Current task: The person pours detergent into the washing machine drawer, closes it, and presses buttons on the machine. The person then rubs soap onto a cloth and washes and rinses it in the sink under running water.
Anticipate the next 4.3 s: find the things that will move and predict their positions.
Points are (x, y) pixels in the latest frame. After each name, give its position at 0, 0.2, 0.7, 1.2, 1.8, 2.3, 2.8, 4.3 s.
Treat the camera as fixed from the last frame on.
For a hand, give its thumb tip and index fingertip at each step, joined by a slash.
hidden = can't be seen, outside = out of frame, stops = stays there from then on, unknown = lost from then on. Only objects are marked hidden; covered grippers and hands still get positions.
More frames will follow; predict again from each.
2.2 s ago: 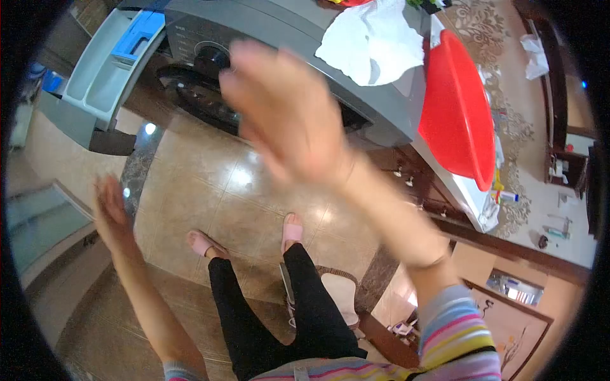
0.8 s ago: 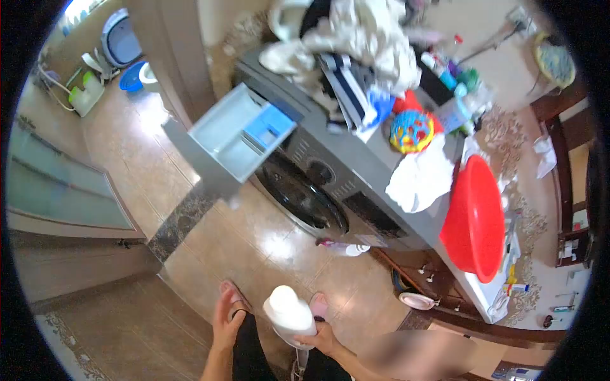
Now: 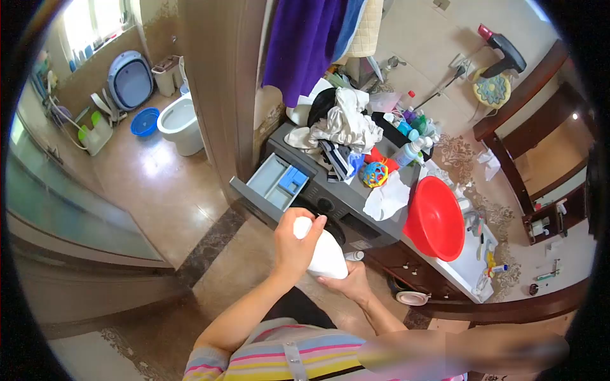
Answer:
white detergent bottle: (324, 253) (322, 234) (320, 222) (313, 221) (310, 225) (315, 228) (319, 229) (319, 219)
white bottle cap: (302, 228) (295, 205) (297, 192) (292, 181) (205, 170) (196, 182) (196, 185) (218, 196)
left hand: (324, 220)/(310, 221) (314, 194)/(300, 197) (302, 206)/(291, 190) (293, 192)/(305, 175) (192, 177)/(206, 177) (186, 190)/(199, 187) (185, 192)/(199, 189) (198, 193)/(214, 196)
right hand: (319, 279)/(323, 268) (319, 261)/(323, 251) (325, 246)/(328, 240) (312, 238)/(318, 235) (303, 221)/(309, 228) (303, 209)/(312, 222) (303, 207)/(314, 219) (291, 197)/(306, 206)

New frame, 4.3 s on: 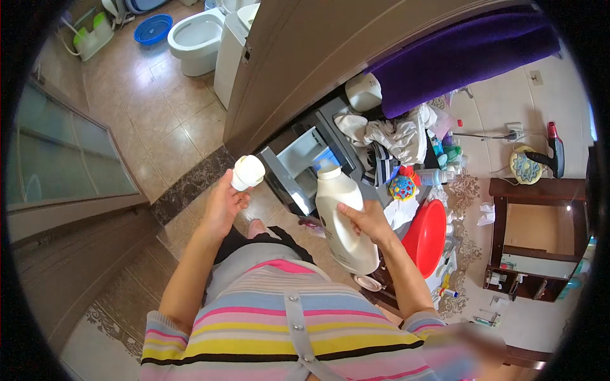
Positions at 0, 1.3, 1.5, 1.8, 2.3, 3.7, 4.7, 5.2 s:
white detergent bottle: (343, 219) (349, 232) (345, 244) (338, 288) (325, 283) (329, 244) stops
white bottle cap: (248, 172) (365, 207) (359, 214) (371, 285) (352, 277) (342, 246) stops
washing machine detergent drawer: (297, 168) (297, 168) (297, 168) (297, 168) (297, 168) (297, 168) (306, 163) (319, 151)
left hand: (227, 171)/(245, 174) (344, 223)/(362, 206) (343, 227)/(334, 205) (315, 290)/(331, 271) (390, 247)/(411, 241) (388, 248)/(406, 234) (323, 175)/(338, 155) (339, 152)/(354, 127)
right hand: (341, 207)/(350, 219) (346, 261)/(351, 247) (338, 272)/(347, 259) (328, 313)/(332, 299) (313, 283)/(311, 281) (280, 274)/(281, 275) (301, 210)/(295, 203) (345, 172)/(344, 169)

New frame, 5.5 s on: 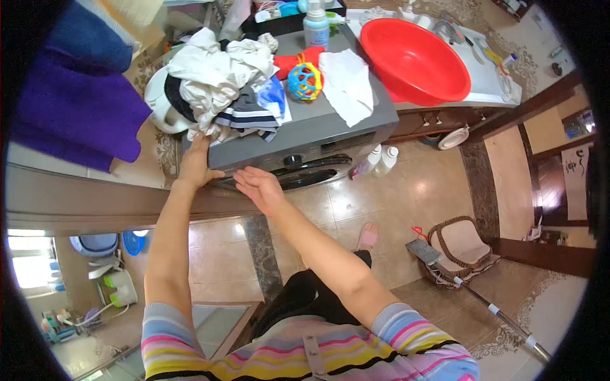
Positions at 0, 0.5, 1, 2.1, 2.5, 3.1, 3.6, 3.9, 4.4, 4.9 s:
left hand: (220, 176)/(209, 136) (225, 174)/(209, 136) (227, 172)/(210, 136) (226, 171)/(209, 138) (225, 170)/(211, 141) (226, 170)/(210, 137) (226, 171)/(214, 139) (226, 172)/(206, 135) (356, 229)/(341, 215) (479, 115)/(475, 112)
right hand: (249, 174)/(245, 169) (353, 163)/(358, 156) (349, 156)/(365, 143) (338, 170)/(350, 155) (333, 165)/(348, 150) (317, 171)/(328, 157) (318, 171)/(323, 158) (382, 239)/(379, 240) (455, 258)/(452, 258) (486, 120)/(481, 119)

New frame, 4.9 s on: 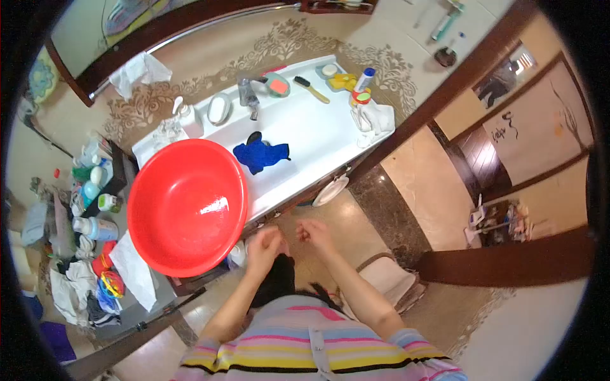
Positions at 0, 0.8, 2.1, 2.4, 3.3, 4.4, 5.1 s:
blue and grey cloth: (260, 154) (262, 153) (269, 153) (267, 140) (264, 147) (252, 139) (259, 147)
left hand: (278, 238)/(276, 230) (252, 174)/(246, 176) (243, 182)/(241, 179) (264, 157)/(263, 161) (242, 162)/(245, 154) (248, 154)/(256, 152) (242, 148)/(247, 146)
right hand: (305, 222)/(299, 223) (270, 113)/(269, 112) (286, 138)/(282, 142) (268, 127)/(263, 133) (246, 155)/(240, 150) (260, 136)/(261, 141) (243, 145)/(242, 145)

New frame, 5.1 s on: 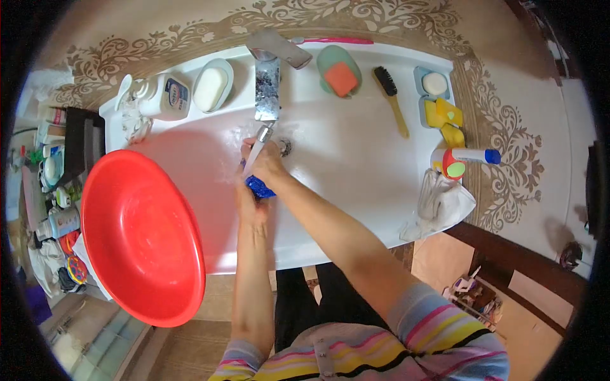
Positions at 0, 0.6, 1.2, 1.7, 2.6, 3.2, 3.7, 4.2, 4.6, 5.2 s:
blue and grey cloth: (258, 181) (269, 161) (293, 174) (292, 168) (287, 167) (279, 176) (276, 180) (275, 178) (284, 184) (290, 173)
chrome faucet lever: (281, 49) (281, 49) (281, 49) (281, 49) (281, 49) (281, 59) (289, 63) stops
white oval soap bar: (435, 84) (435, 84) (435, 84) (435, 84) (435, 84) (435, 84) (435, 85) (352, 142) hidden hidden
left hand: (234, 168)/(247, 157) (221, 166)/(231, 157) (220, 186)/(227, 176) (250, 198)/(251, 199) (294, 163)/(285, 144) (267, 166)/(270, 152) (253, 180)/(264, 167) (252, 172)/(265, 158) (254, 176)/(265, 161) (254, 166)/(262, 149)
right hand: (238, 161)/(241, 152) (327, 149)/(328, 149) (364, 156)/(361, 148) (281, 214)/(275, 199) (289, 226)/(283, 217) (339, 105)/(329, 84) (425, 76)/(434, 73) (334, 138)/(346, 119) (248, 165)/(248, 159) (253, 155)/(250, 146)

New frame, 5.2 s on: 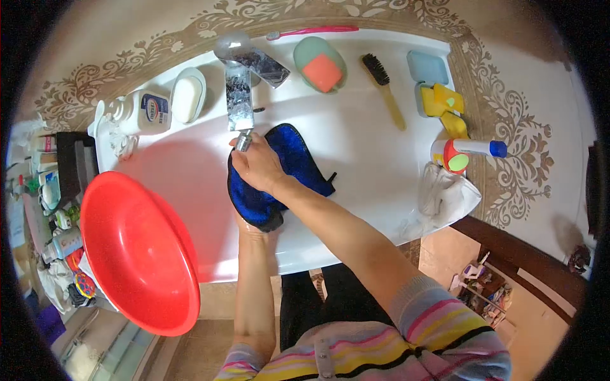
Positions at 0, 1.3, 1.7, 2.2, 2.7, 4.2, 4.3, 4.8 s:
blue and grey cloth: (276, 178) (243, 193) (246, 191) (264, 176) (251, 176) (297, 183) (301, 181) (277, 188)
white oval soap bar: hidden hidden hidden hidden hidden (270, 189) (280, 184) (281, 179)
left hand: (238, 174)/(246, 156) (232, 173)/(241, 157) (237, 178)/(245, 162) (221, 184)/(234, 166) (244, 168)/(257, 157) (254, 170)/(257, 174) (253, 173)/(259, 173) (231, 181)/(240, 169)
right hand: (237, 163)/(234, 153) (233, 190)/(231, 165) (237, 181)/(239, 162) (298, 140)/(268, 137) (263, 157)/(266, 145) (261, 191)/(266, 167) (271, 188)/(278, 165) (278, 170)/(279, 143)

